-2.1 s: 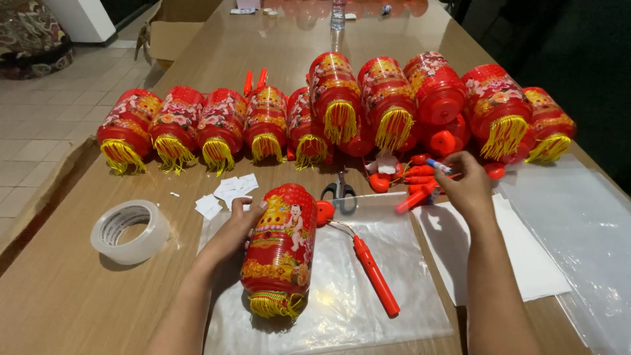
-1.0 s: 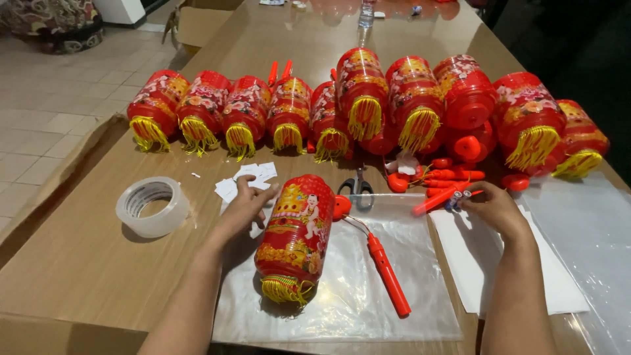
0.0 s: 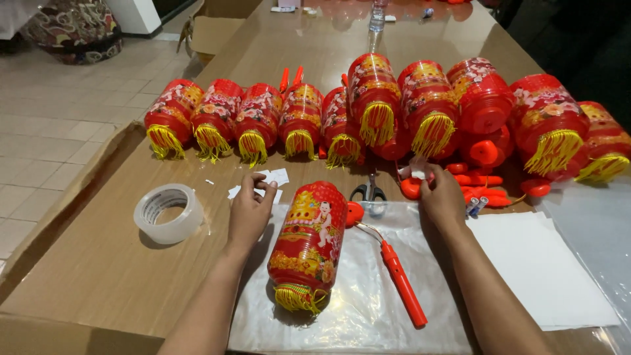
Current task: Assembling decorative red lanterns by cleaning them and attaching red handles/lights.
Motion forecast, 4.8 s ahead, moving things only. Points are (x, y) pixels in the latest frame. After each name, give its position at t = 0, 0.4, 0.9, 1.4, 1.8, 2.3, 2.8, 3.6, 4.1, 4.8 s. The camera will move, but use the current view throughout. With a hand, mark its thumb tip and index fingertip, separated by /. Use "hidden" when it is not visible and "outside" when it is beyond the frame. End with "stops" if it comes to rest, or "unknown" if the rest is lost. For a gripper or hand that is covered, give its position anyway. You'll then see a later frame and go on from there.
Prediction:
red lantern with yellow tassel: (309, 242) (309, 242) (309, 242) (309, 242) (309, 242) (309, 242) (308, 238) (346, 262) (373, 242) (358, 251)
white tissue: (418, 170) (418, 161) (393, 195) (373, 194) (373, 223) (365, 237) (306, 196) (348, 203) (396, 237) (362, 216)
left hand: (276, 184)/(266, 180) (276, 185)/(268, 179) (356, 209)/(354, 184) (351, 206)/(348, 213) (365, 226)/(368, 222) (370, 252)/(369, 228) (293, 215)/(303, 191) (349, 237)/(353, 199) (378, 276)/(400, 236) (343, 258)/(365, 216)
right hand: (423, 182)/(425, 171) (440, 159)/(442, 149) (429, 171)/(419, 160) (409, 209)/(416, 205) (370, 233)/(375, 219) (378, 231)/(384, 220) (316, 285)/(340, 220) (364, 225)/(359, 225) (384, 214)/(373, 216) (377, 214)/(369, 213)

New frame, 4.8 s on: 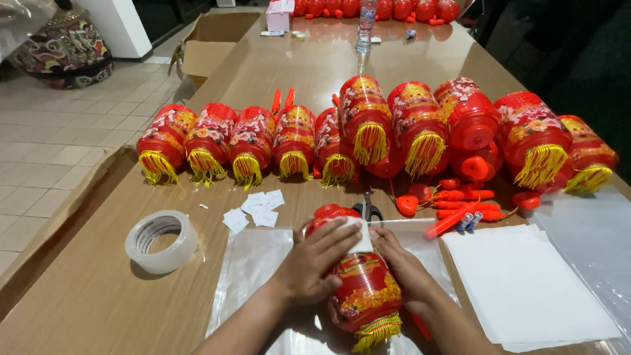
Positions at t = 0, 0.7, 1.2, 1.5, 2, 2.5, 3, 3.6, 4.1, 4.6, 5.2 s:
red lantern with yellow tassel: (355, 273) (351, 281) (347, 278) (348, 283) (348, 280) (352, 277) (348, 281) (346, 271) (349, 278) (344, 276) (341, 268)
white tissue: (357, 236) (343, 222) (372, 268) (343, 227) (345, 235) (360, 254) (335, 210) (360, 245) (350, 265) (330, 226) (340, 249)
left hand: (340, 281)/(361, 234) (327, 257)/(346, 224) (351, 327)/(374, 269) (330, 268)/(346, 230) (323, 273)/(345, 237) (332, 296)/(360, 258) (318, 234)/(335, 209) (354, 301)/(370, 256) (334, 327)/(355, 267) (325, 266)/(334, 227) (324, 299)/(347, 250)
right hand: (372, 233)/(364, 231) (365, 239)/(362, 239) (366, 237)/(362, 237) (365, 237)/(362, 237) (365, 237)/(361, 237) (366, 239)/(360, 237) (364, 246)/(363, 227) (350, 304)/(362, 229) (356, 308)/(357, 231) (351, 298)/(355, 230) (354, 291)/(354, 230)

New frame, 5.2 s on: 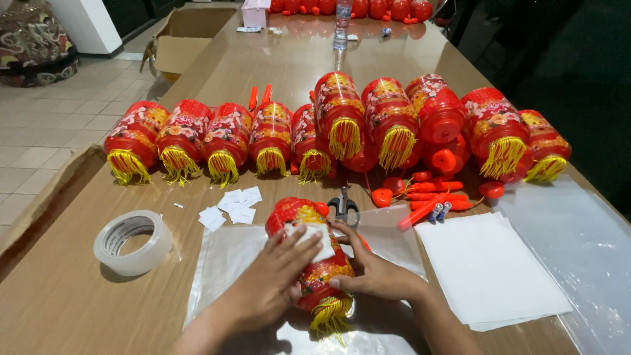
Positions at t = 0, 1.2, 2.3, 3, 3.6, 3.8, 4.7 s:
red lantern with yellow tassel: (312, 256) (305, 249) (303, 240) (312, 244) (316, 239) (307, 237) (315, 235)
white tissue: (315, 241) (316, 247) (277, 189) (302, 212) (313, 222) (329, 245) (300, 202)
red lantern handle with string: (366, 246) hidden hidden hidden hidden hidden (344, 211)
left hand: (299, 289)/(323, 242) (303, 311)/(325, 251) (264, 215)/(282, 185) (287, 247)/(307, 213) (305, 270)/(320, 223) (314, 298)/(335, 248) (299, 245)/(308, 204)
right hand: (330, 281)/(330, 223) (333, 266)/(327, 220) (322, 260)/(321, 216) (333, 245)/(330, 221) (329, 258)/(334, 214) (323, 274)/(333, 215) (317, 257)/(335, 224)

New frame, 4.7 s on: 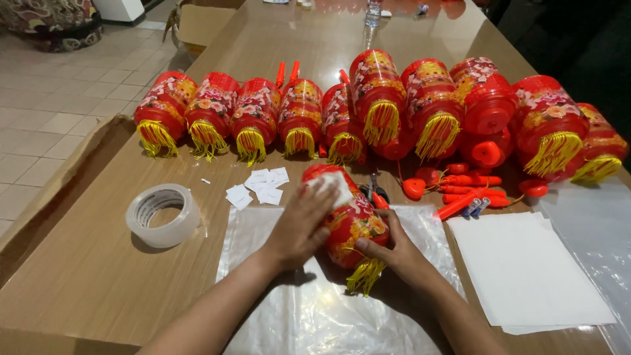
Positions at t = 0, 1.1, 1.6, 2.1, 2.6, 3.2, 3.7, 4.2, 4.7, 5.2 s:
white tissue: (334, 188) (341, 198) (353, 208) (354, 210) (343, 201) (318, 180) (318, 179) (341, 205) (351, 230) (330, 206)
red lantern handle with string: (380, 201) (391, 215) (392, 214) (391, 213) (397, 219) (397, 216) (396, 216) (398, 216) (394, 211) (394, 211)
left hand: (332, 232)/(342, 191) (334, 241)/(348, 199) (343, 257)/(358, 210) (344, 262)/(361, 214) (337, 253)/(351, 203) (313, 218)/(323, 180) (311, 215)/(322, 182) (339, 255)/(348, 209) (343, 251)/(353, 230) (330, 233)/(342, 199)
right hand: (351, 247)/(368, 214) (362, 243)/(367, 216) (367, 233)/(365, 215) (369, 228)/(364, 207) (368, 229)/(360, 206) (367, 229)/(361, 208) (373, 227)/(368, 210) (357, 246)/(375, 196) (347, 261)/(364, 209) (342, 265)/(361, 209)

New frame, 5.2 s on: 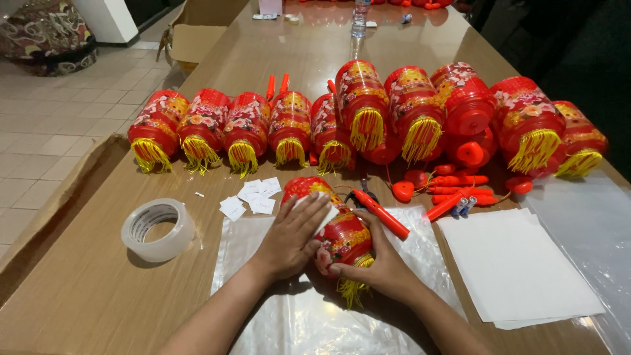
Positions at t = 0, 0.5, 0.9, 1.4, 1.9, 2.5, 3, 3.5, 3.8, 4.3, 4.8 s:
red lantern with yellow tassel: (331, 232) (328, 229) (330, 231) (327, 230) (330, 233) (329, 234) (327, 233) (326, 242) (324, 235) (330, 232) (324, 246)
white tissue: (319, 212) (346, 235) (319, 210) (335, 228) (317, 207) (305, 197) (304, 193) (304, 197) (339, 237) (349, 237) (301, 196)
left hand: (321, 238)/(331, 204) (342, 280)/(356, 229) (320, 239)/(331, 203) (336, 272)/(351, 224) (319, 244)/(327, 203) (308, 226)/(313, 191) (299, 218)/(308, 187) (295, 223)/(309, 191) (331, 283)/(351, 236) (339, 287)/(360, 236) (290, 222)/(308, 192)
right hand: (333, 268)/(350, 214) (339, 267)/(353, 213) (335, 269)/(350, 214) (338, 267)/(352, 213) (337, 271)/(350, 214) (336, 270)/(350, 214) (334, 271)/(349, 214) (327, 286)/(343, 223) stops

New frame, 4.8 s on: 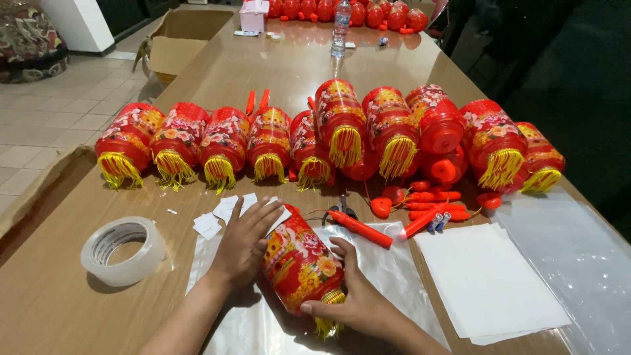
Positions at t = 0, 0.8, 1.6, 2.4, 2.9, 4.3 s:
red lantern with yellow tassel: (300, 264) (300, 252) (299, 244) (293, 246) (294, 255) (292, 246)
white tissue: (277, 213) (300, 230) (305, 240) (311, 246) (267, 206) (314, 248)
left hand: (265, 240)/(284, 208) (296, 272)/(311, 226) (302, 288)/(318, 239) (307, 289)/(323, 242) (261, 231)/(275, 198) (302, 293)/(325, 248)

